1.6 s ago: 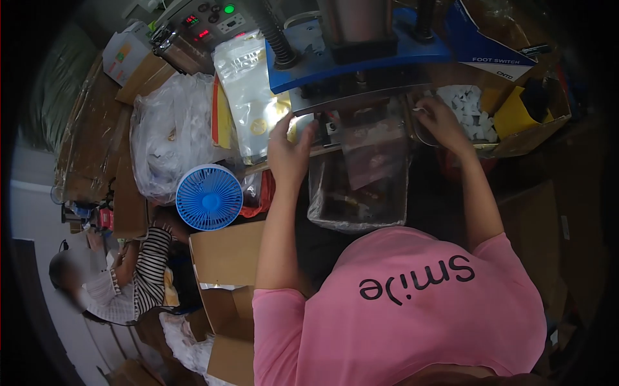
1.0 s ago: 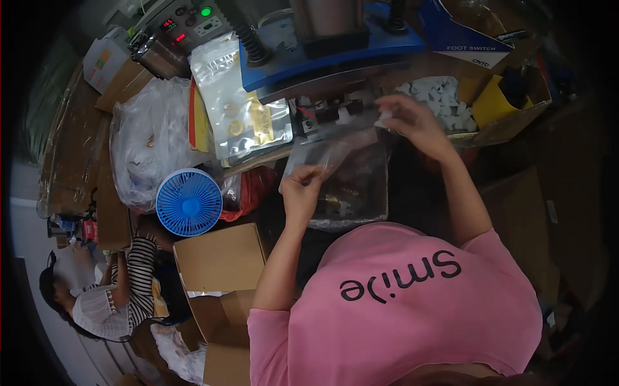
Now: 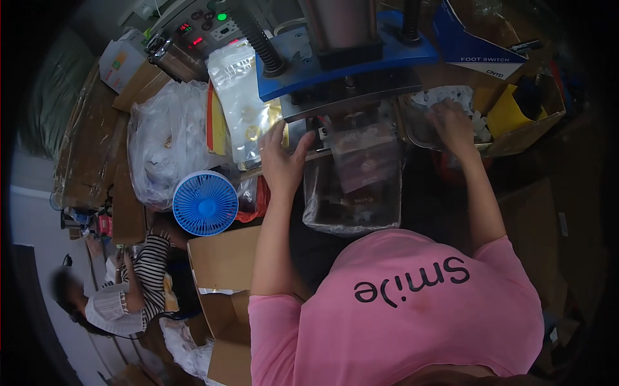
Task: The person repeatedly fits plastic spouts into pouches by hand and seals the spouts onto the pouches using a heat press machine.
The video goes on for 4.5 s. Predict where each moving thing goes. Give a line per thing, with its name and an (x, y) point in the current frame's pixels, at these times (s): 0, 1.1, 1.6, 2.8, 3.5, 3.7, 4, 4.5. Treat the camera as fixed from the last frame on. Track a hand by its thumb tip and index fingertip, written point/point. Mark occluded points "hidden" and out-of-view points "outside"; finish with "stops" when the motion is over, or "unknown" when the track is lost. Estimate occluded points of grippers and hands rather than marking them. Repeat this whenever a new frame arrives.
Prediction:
clear pouch with gold print: (248, 111) (370, 156) (366, 152) hidden hidden hidden hidden hidden
clear pouch with gold print: hidden (250, 96) (255, 107) (363, 158) hidden hidden hidden hidden
clear pouch with gold print: hidden hidden hidden (251, 98) (351, 169) (360, 184) (371, 158) (360, 151)
clear pouch with gold print: hidden hidden hidden hidden (258, 109) (258, 109) (258, 109) (254, 122)
white plastic spout: (433, 110) (354, 111) hidden hidden hidden hidden hidden hidden
white plastic spout: hidden hidden hidden (433, 114) (368, 153) (365, 146) (352, 112) hidden
left hand: (307, 135)/(282, 123) (350, 133)/(354, 140) (294, 160)/(281, 138) (327, 129)/(327, 130) (343, 182)/(340, 183) (351, 177)/(353, 179) (347, 134)/(353, 141) (283, 168)/(276, 160)
right hand: (431, 117)/(434, 107) (447, 126)/(451, 118) (438, 123)/(433, 118) (435, 120)/(435, 113) (371, 155)/(371, 144) (370, 149)/(369, 136) (430, 107)/(432, 100) (436, 112)/(435, 105)

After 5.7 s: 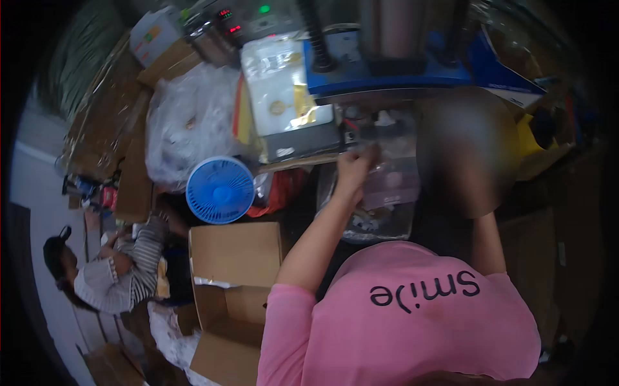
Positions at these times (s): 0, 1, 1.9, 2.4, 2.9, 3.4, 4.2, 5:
clear pouch with gold print: (282, 89) (277, 113) (271, 111) (386, 205) (385, 201) (390, 165) (375, 167) hidden
clear pouch with gold print: hidden hidden hidden (282, 93) (282, 93) (282, 93) (292, 128) (382, 194)
white plastic spout: hidden hidden (469, 130) (407, 175) (399, 175) (381, 120) hidden hidden
white plastic spout: hidden hidden hidden hidden hidden hidden (447, 131) (388, 166)
left hand: (375, 145)/(378, 159) (323, 150)/(299, 131) (304, 152)/(302, 144) (380, 202)/(376, 199) (379, 202)/(377, 203) (378, 144)/(379, 151) (307, 161)/(306, 157) (374, 194)/(372, 196)
right hand: (448, 147)/(451, 131) (463, 123)/(461, 113) (461, 125)/(457, 115) (410, 181)/(405, 173) (404, 180)/(399, 175) (454, 137)/(454, 125) (449, 134)/(446, 126) (397, 167)/(394, 148)

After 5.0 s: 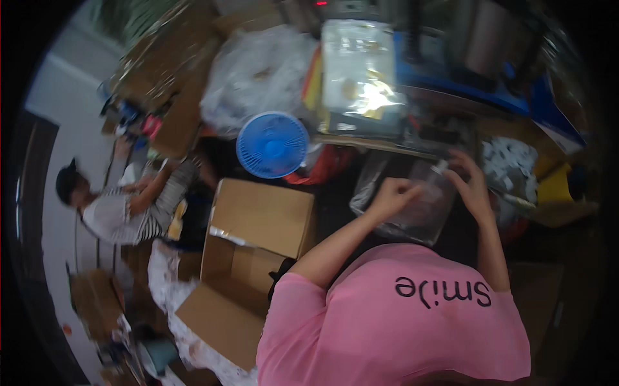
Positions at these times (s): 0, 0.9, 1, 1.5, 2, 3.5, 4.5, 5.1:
clear pouch with gold print: (426, 193) (438, 164) (438, 164) hidden hidden hidden hidden hidden
clear pouch with gold print: (360, 72) (362, 83) (358, 93) (420, 182) (434, 198) hidden hidden hidden
clear pouch with gold print: hidden hidden hidden (358, 70) (358, 70) (419, 176) (438, 160) hidden
clear pouch with gold print: hidden hidden hidden hidden hidden (369, 74) (361, 70) (421, 170)
white plastic spout: hidden hidden (510, 164) (455, 168) (444, 172) hidden hidden hidden
white plastic spout: hidden hidden hidden hidden hidden hidden (489, 160) (448, 170)
left hand: (420, 190)/(417, 192) (382, 143)/(372, 113) (369, 145)/(367, 127) (416, 184)/(412, 180) (419, 192)/(416, 193) (408, 179)/(406, 177) (388, 129)/(379, 108) (414, 184)/(411, 182)
right hand: (448, 172)/(449, 154) (505, 171)/(508, 155) (510, 169)/(512, 156) (459, 166)/(461, 154) (446, 176)/(447, 165) (462, 172)/(464, 161) (488, 166)/(492, 155) (451, 175)/(454, 163)

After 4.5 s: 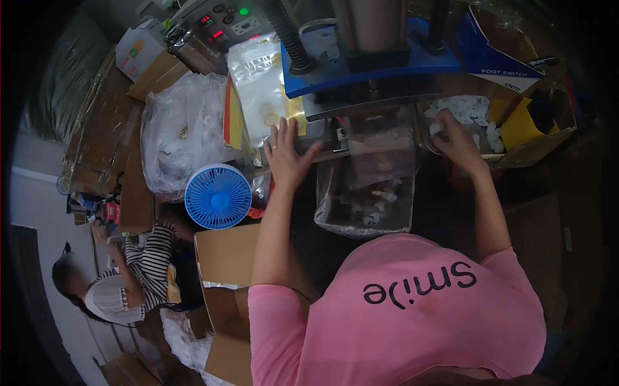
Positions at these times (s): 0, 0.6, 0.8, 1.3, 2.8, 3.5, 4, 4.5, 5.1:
clear pouch with gold print: (266, 95) (359, 174) (384, 196) (383, 163) hidden hidden hidden hidden hidden
white plastic spout: (436, 127) (391, 161) (382, 162) (373, 115) hidden hidden hidden hidden hidden
left hand: (316, 140)/(300, 123) (360, 188)/(357, 186) (370, 193)/(372, 192) (368, 137)/(372, 141) (247, 200)/(242, 188) (257, 186)/(261, 174) (310, 203)/(307, 195) (325, 204)/(329, 195) (351, 199)/(351, 190)
right hand: (436, 135)/(437, 122) (394, 166)/(393, 153) (387, 166)/(385, 155) (442, 122)/(444, 110) (276, 267)/(235, 263) (279, 267)/(242, 255) (288, 261)/(264, 251) (290, 261)/(273, 263) (359, 210)/(350, 195)

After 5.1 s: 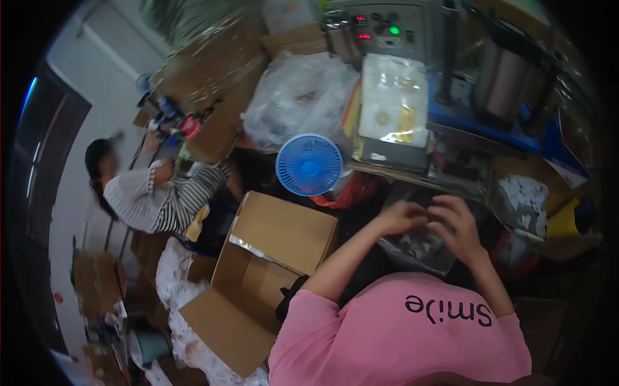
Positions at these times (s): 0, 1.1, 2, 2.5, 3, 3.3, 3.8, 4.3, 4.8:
clear pouch with gold print: (393, 101) (441, 189) (457, 205) (456, 199) hidden hidden hidden hidden hidden
clear pouch with gold print: hidden (399, 106) (399, 106) (405, 133) (457, 207) (464, 217) (470, 199) (477, 193) (477, 193)
clear pouch with gold print: hidden hidden hidden hidden (407, 109) (407, 109) (407, 109) (400, 103) (435, 186)
white plastic spout: hidden hidden hidden (505, 209) (471, 196) (465, 194) (469, 165) stops
white plastic spout: hidden hidden hidden hidden hidden hidden hidden (501, 194) (467, 194)
left hand: (422, 220)/(423, 215) (426, 199)/(426, 197) (451, 180)/(451, 186) (396, 175)/(396, 159) (437, 217)/(434, 216) (439, 217)/(438, 216) (456, 193)/(454, 201) (416, 143)/(410, 130) (426, 200)/(423, 199)
right hand: (434, 226)/(434, 210) (502, 194)/(502, 184) (513, 214)/(516, 211) (502, 217)/(500, 204) (475, 195)/(474, 194) (467, 192)/(466, 189) (501, 177)/(499, 174) (500, 188)/(502, 179) (478, 195)/(477, 186)

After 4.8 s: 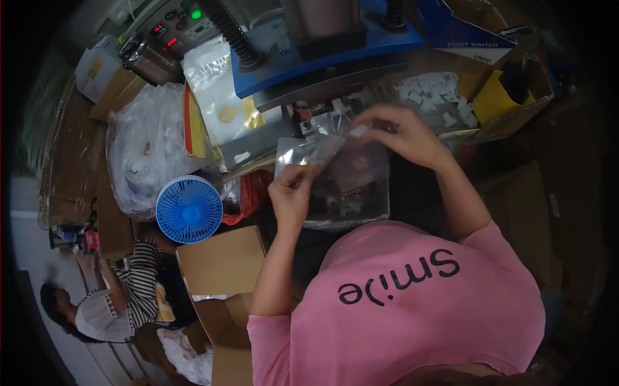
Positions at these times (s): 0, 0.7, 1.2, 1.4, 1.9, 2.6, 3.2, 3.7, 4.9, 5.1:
clear pouch with gold print: (311, 154) (351, 153) (348, 146) (348, 146) hidden hidden hidden hidden hidden hidden
clear pouch with gold print: (226, 95) (226, 95) (222, 89) (224, 101) (302, 154) (355, 152) (350, 151) hidden hidden hidden
clear pouch with gold print: hidden hidden hidden hidden (233, 103) (233, 103) (240, 117) (357, 189) (356, 156) hidden
clear pouch with gold print: hidden hidden hidden hidden hidden hidden hidden (238, 112) (300, 160) (351, 188)
white plastic spout: (359, 131) (348, 119) (341, 111) (339, 108) hidden hidden hidden hidden hidden hidden
white plastic spout: hidden hidden (423, 103) (427, 99) (394, 112) (336, 103) hidden hidden hidden hidden
white plastic spout: hidden hidden hidden hidden hidden hidden (422, 103) (357, 158) hidden hidden
white plastic spout: hidden hidden hidden hidden hidden hidden hidden hidden (370, 126) (352, 154)
left hand: (312, 171)/(309, 172) (328, 129)/(333, 140) (234, 99)/(226, 87) (244, 107)/(222, 93) (298, 171)/(301, 161) (335, 128)/(341, 133) (261, 165)/(258, 160) (343, 187)/(343, 188) (308, 176)/(307, 174) (342, 184)/(341, 181)
right hand: (366, 137)/(359, 127) (417, 108)/(417, 98) (423, 108)/(420, 90) (425, 105)/(422, 92) (398, 121)/(395, 108) (411, 107)/(412, 96) (416, 107)/(414, 101) (360, 166)/(359, 152) (376, 134)/(375, 119) (358, 161)/(350, 148)

